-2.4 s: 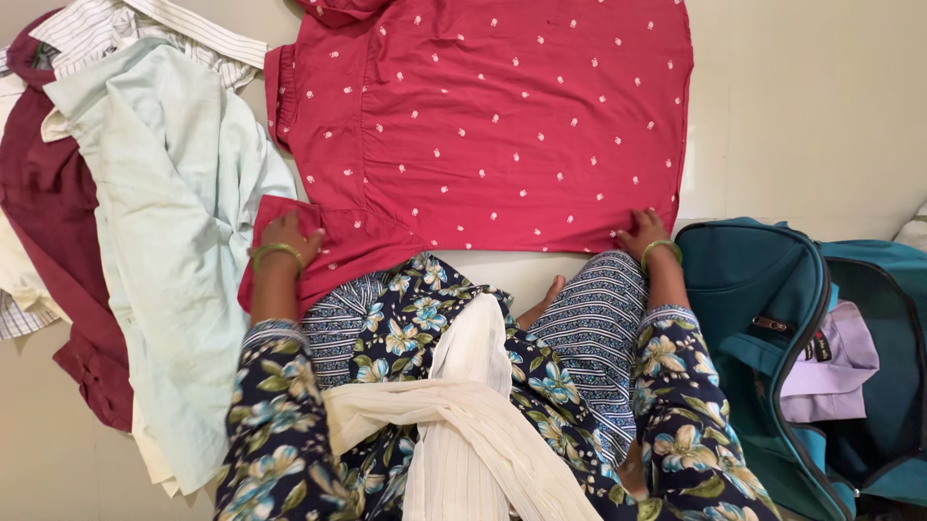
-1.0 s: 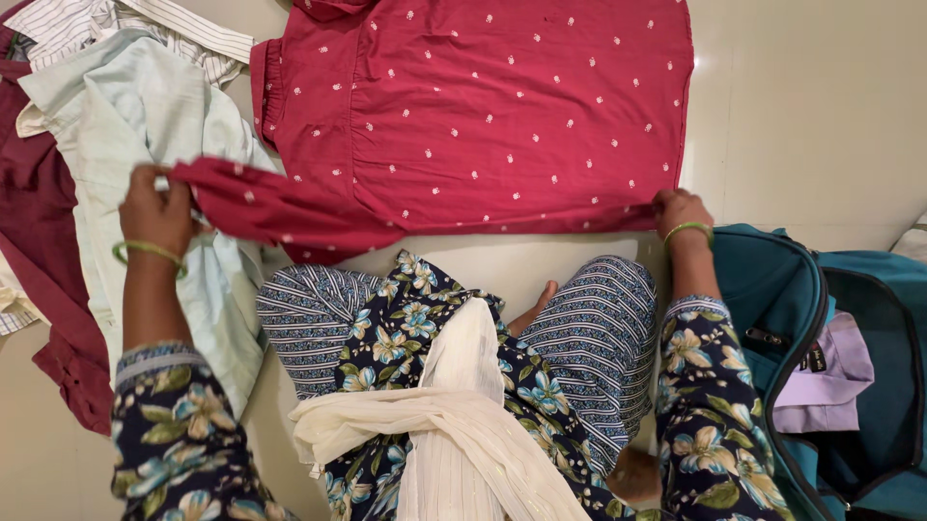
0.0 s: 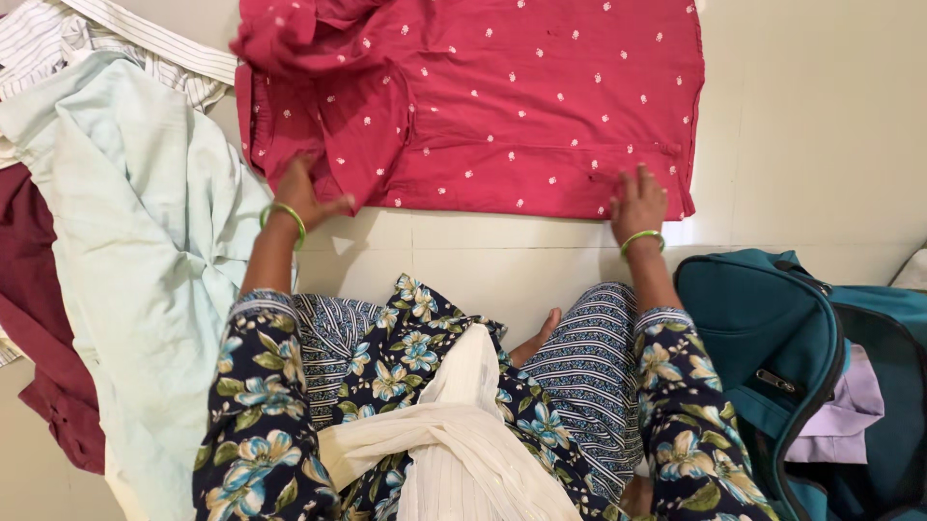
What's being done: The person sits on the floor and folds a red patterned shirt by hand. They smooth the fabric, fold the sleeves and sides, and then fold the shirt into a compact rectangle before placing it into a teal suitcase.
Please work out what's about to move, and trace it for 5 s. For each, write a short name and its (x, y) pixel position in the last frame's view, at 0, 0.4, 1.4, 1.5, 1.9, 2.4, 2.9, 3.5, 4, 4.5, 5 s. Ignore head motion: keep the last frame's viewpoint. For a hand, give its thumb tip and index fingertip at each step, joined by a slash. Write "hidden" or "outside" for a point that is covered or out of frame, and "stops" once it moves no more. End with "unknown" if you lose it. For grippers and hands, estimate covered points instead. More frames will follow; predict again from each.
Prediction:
red patterned shirt: (478, 109) (477, 114) (477, 162) (477, 162) (476, 165) (476, 166) (477, 160) (482, 149) stops
left hand: (349, 204)/(308, 157) (310, 195)/(303, 180) (316, 212)/(313, 209) (316, 214)/(307, 211) (310, 236)/(302, 236) (310, 274)/(294, 269) (289, 268)/(287, 263) (327, 187)/(296, 174) (321, 173)/(317, 169) (346, 131)/(351, 119) (369, 198)/(355, 178)
right hand: (613, 201)/(623, 172) (577, 217)/(597, 178) (563, 244)/(575, 213) (557, 244)/(568, 211) (558, 246)/(570, 207) (558, 246)/(569, 207) (558, 247)/(568, 207) (515, 259)/(512, 224) (512, 263)/(510, 230) stops

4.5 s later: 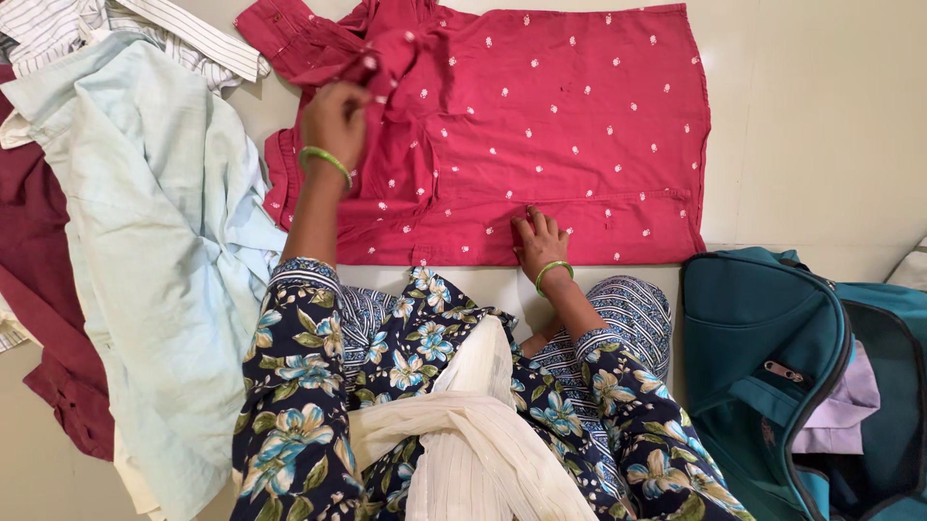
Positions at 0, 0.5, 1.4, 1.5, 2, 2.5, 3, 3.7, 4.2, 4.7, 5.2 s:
left hand: (357, 111)/(363, 98) (376, 182)/(362, 162) (362, 209)/(309, 177) (353, 217)/(298, 187) (324, 202)/(310, 194) (316, 200)/(308, 197) (412, 237)/(420, 222) (311, 195)/(310, 180) (352, 124)/(327, 94) (492, 178)/(492, 127) (411, 272)/(410, 259)
right hand: (517, 251)/(516, 218) (517, 251)/(514, 218) (516, 249)/(513, 217) (516, 248)/(513, 215) (512, 254)/(513, 211) (626, 248)/(626, 203) (555, 232)/(560, 200) (622, 231)/(638, 202) (639, 231)/(658, 206) (586, 203)/(576, 189) (562, 233)/(571, 221)

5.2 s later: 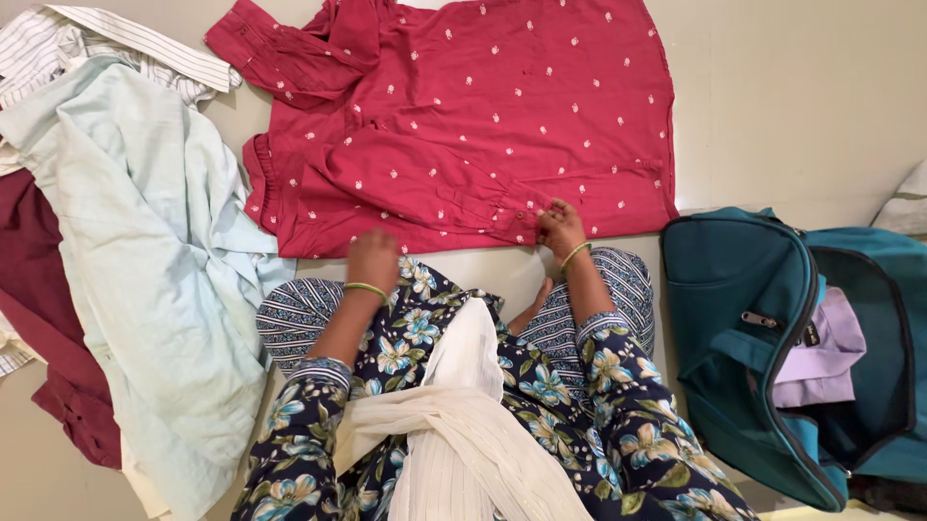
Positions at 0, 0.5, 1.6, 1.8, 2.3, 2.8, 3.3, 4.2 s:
red patterned shirt: (466, 130) (463, 138) (444, 155) (447, 148) (456, 136) (456, 131) (460, 126) (461, 119)
left hand: (392, 262)/(390, 249) (377, 266)/(367, 229) (372, 252)/(349, 223) (354, 245)/(341, 228) (314, 222)/(315, 232) (320, 234)/(314, 234) (334, 183)/(322, 169) (415, 143)/(409, 126)
right hand: (540, 213)/(550, 201) (529, 212)/(537, 207) (640, 145)/(631, 118) (659, 168)/(659, 150) (640, 147)/(643, 138) (650, 186)/(656, 173) (637, 194)/(658, 187) (648, 170)/(660, 156)

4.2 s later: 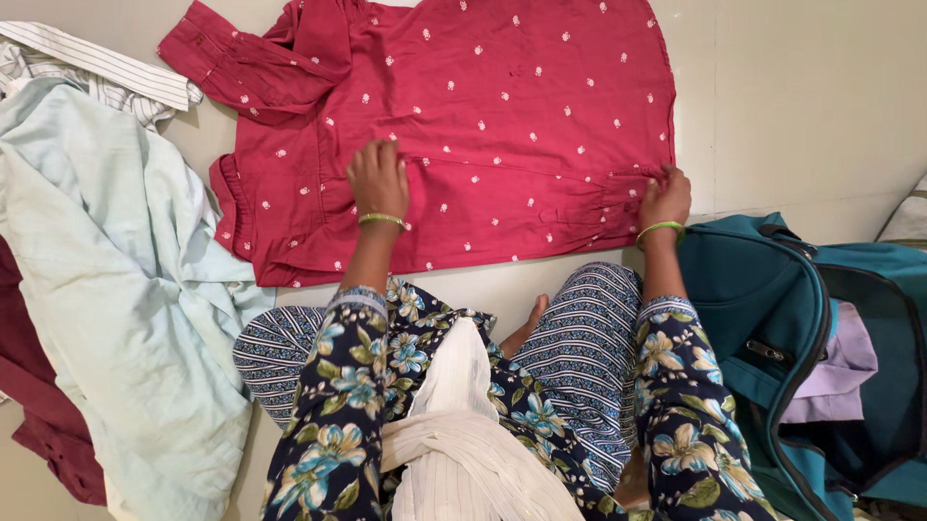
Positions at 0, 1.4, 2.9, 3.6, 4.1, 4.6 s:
red patterned shirt: (452, 136) (458, 140) (446, 105) (450, 112) (448, 122) (439, 161)
left hand: (404, 164)/(398, 147) (316, 194)/(283, 158) (320, 17)/outside (225, 22)/(202, 17) outside (202, 175)/(197, 161)
right hand: (649, 181)/(661, 167) (599, 201)/(619, 168) (564, 6)/outside (613, 3)/outside outside (624, 94)/(619, 97)

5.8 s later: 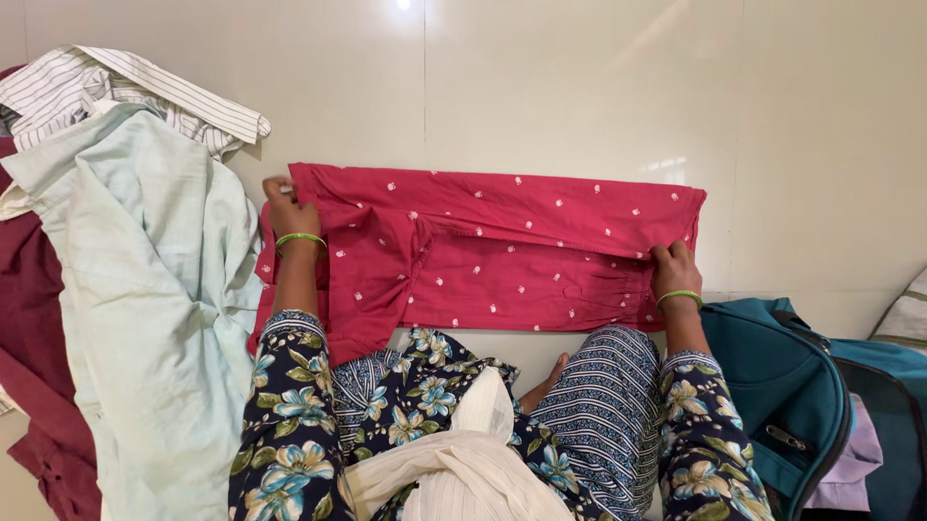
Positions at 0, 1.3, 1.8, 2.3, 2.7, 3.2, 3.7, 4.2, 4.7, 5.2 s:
red patterned shirt: (482, 250) (484, 243) (487, 247) (487, 250) (489, 260) (497, 267) (494, 270) (497, 304) (495, 327) (501, 328)
left hand: (304, 204)/(290, 185) (411, 202)/(407, 180) (358, 196)/(355, 172) (391, 255)/(359, 213) (441, 280)/(413, 245) (342, 336)/(302, 319) (261, 364)/(266, 382) (261, 362)/(244, 353) (466, 438)/(474, 433) (478, 414)/(455, 382)
right hand: (661, 262)/(653, 251) (515, 217)/(525, 180) (614, 217)/(649, 190) (599, 264)/(625, 230) (526, 313)/(537, 269) (549, 330)/(560, 293) (537, 349)/(542, 313) (530, 367)/(538, 334) (515, 386)/(505, 363) (494, 416)/(494, 378)

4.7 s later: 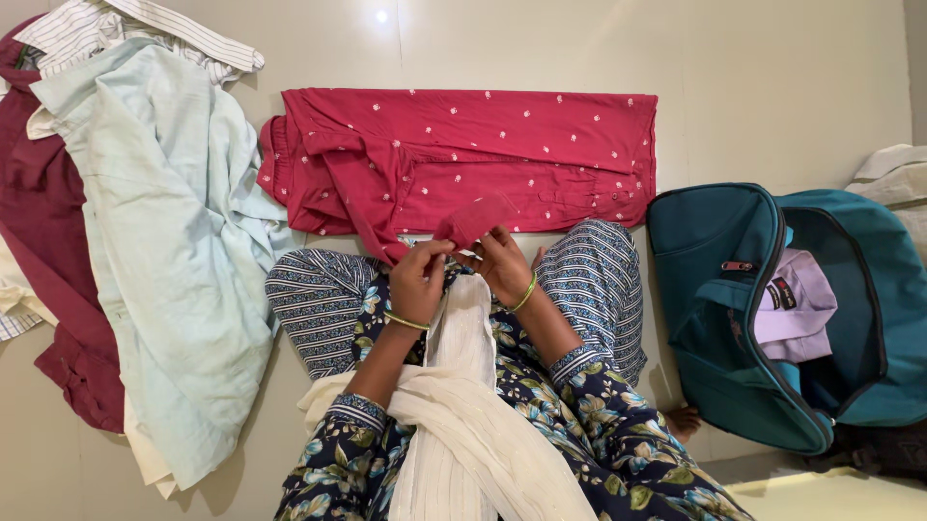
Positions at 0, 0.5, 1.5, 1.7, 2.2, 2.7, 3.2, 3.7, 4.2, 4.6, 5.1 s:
red patterned shirt: (461, 161) (466, 160) (464, 161) (464, 161) (464, 161) (466, 160) (462, 161) (468, 160) (463, 162) (463, 157) (461, 141)
left hand: (440, 255)/(446, 245) (451, 242)/(429, 217) (468, 255)/(463, 239) (464, 252)/(461, 238) (467, 254)/(460, 239) (483, 268)/(476, 256) (462, 287)/(466, 262) (362, 260)/(373, 246) (352, 260)/(361, 254) (373, 221)/(367, 205) (411, 152)/(400, 136)
right hand: (485, 231)/(476, 217) (466, 247)/(464, 217) (470, 255)/(479, 230) (470, 255)/(480, 230) (472, 257)/(481, 233) (481, 266)/(496, 217) (508, 287)/(498, 267) (510, 304)/(502, 292) (472, 351)/(459, 341) (475, 323)/(464, 312) (515, 259)/(509, 243)

